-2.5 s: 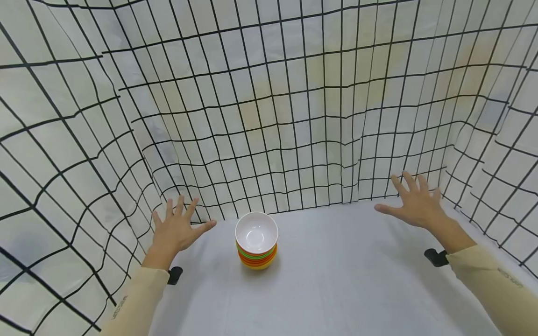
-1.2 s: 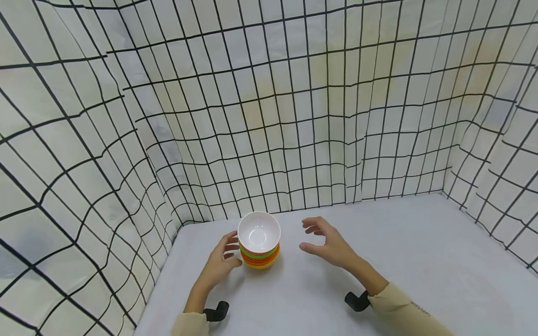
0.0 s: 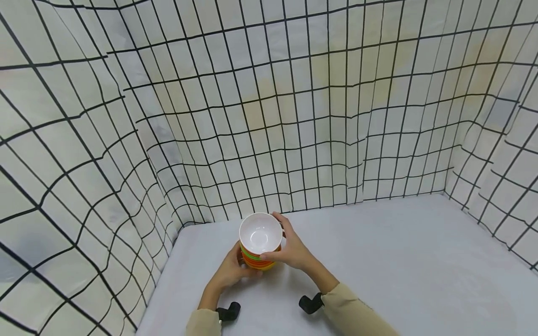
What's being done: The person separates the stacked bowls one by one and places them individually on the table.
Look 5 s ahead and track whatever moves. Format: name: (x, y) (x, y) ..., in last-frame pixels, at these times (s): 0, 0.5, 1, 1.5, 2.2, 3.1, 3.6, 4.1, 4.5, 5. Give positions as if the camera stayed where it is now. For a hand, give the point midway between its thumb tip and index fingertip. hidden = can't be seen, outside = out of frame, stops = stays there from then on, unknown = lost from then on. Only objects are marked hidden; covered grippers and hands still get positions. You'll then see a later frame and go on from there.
white bowl: (261, 233) (260, 234) (261, 234) (262, 233) (273, 222) (306, 212) (319, 209) (332, 207) (346, 206) (357, 208)
right hand: (255, 232) (254, 233) (254, 233) (255, 231) (265, 221) (298, 212) (312, 209) (324, 207) (338, 205) (349, 207)

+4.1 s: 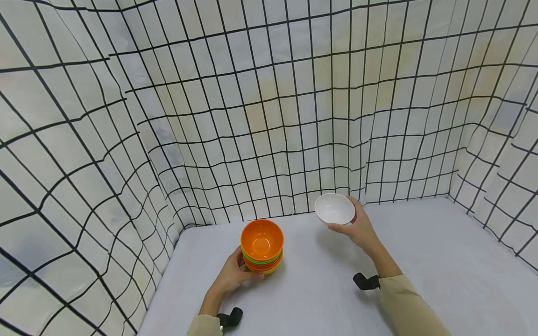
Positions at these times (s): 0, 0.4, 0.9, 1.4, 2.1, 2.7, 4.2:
white bowl: (335, 210) (349, 209) (360, 211) (370, 216) (375, 217) (377, 214) (376, 211)
right hand: (326, 210) (340, 208) (352, 210) (363, 216) (368, 218) (368, 214) (368, 211)

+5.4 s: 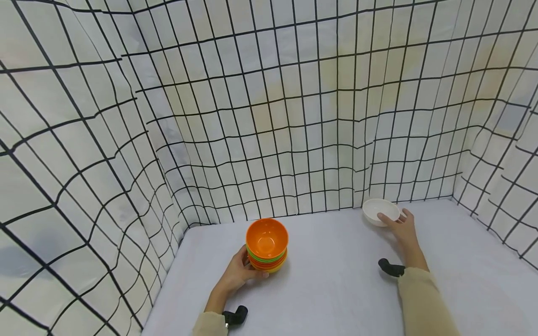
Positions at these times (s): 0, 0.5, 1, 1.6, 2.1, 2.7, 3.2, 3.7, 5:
right hand: (382, 210) (381, 199) (336, 194) (283, 220) (265, 236) (259, 237) (257, 237) (258, 237) (261, 230)

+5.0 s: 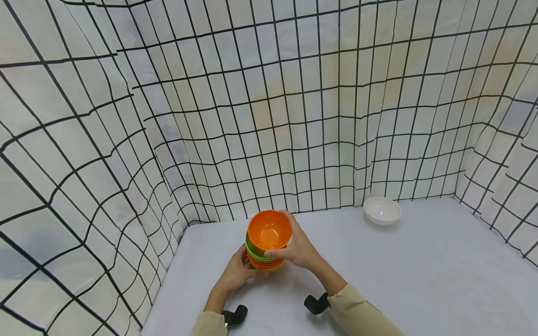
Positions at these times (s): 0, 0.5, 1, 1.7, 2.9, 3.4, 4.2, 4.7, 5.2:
orange bowl: (270, 231) (277, 223) (286, 215) (299, 210) (324, 206) (332, 211) (339, 219) (339, 217) (338, 214)
right hand: (261, 229) (267, 223) (278, 215) (290, 209) (315, 204) (324, 210) (331, 218) stops

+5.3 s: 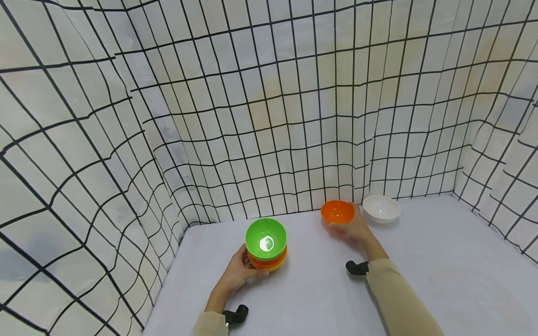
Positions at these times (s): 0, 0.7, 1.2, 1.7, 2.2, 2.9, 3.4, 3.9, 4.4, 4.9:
right hand: (331, 212) (331, 212) (331, 212) (332, 213) (333, 214) (336, 213) (328, 200) (291, 209) (264, 233) (260, 236)

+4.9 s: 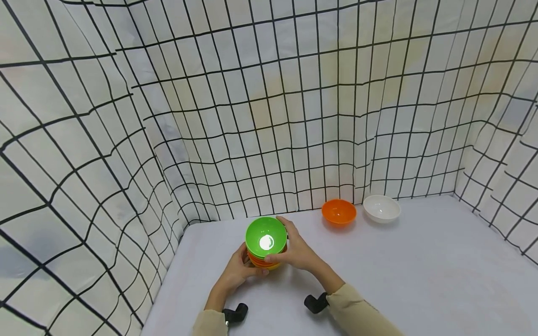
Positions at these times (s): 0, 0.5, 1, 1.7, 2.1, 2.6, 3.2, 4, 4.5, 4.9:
green bowl: (266, 237) (266, 237) (266, 237) (267, 236) (269, 232) (275, 224) (283, 218) (296, 212) (302, 216) (302, 223)
right hand: (260, 235) (258, 236) (258, 236) (256, 234) (258, 231) (265, 223) (275, 217) (287, 211) (292, 214) (292, 222)

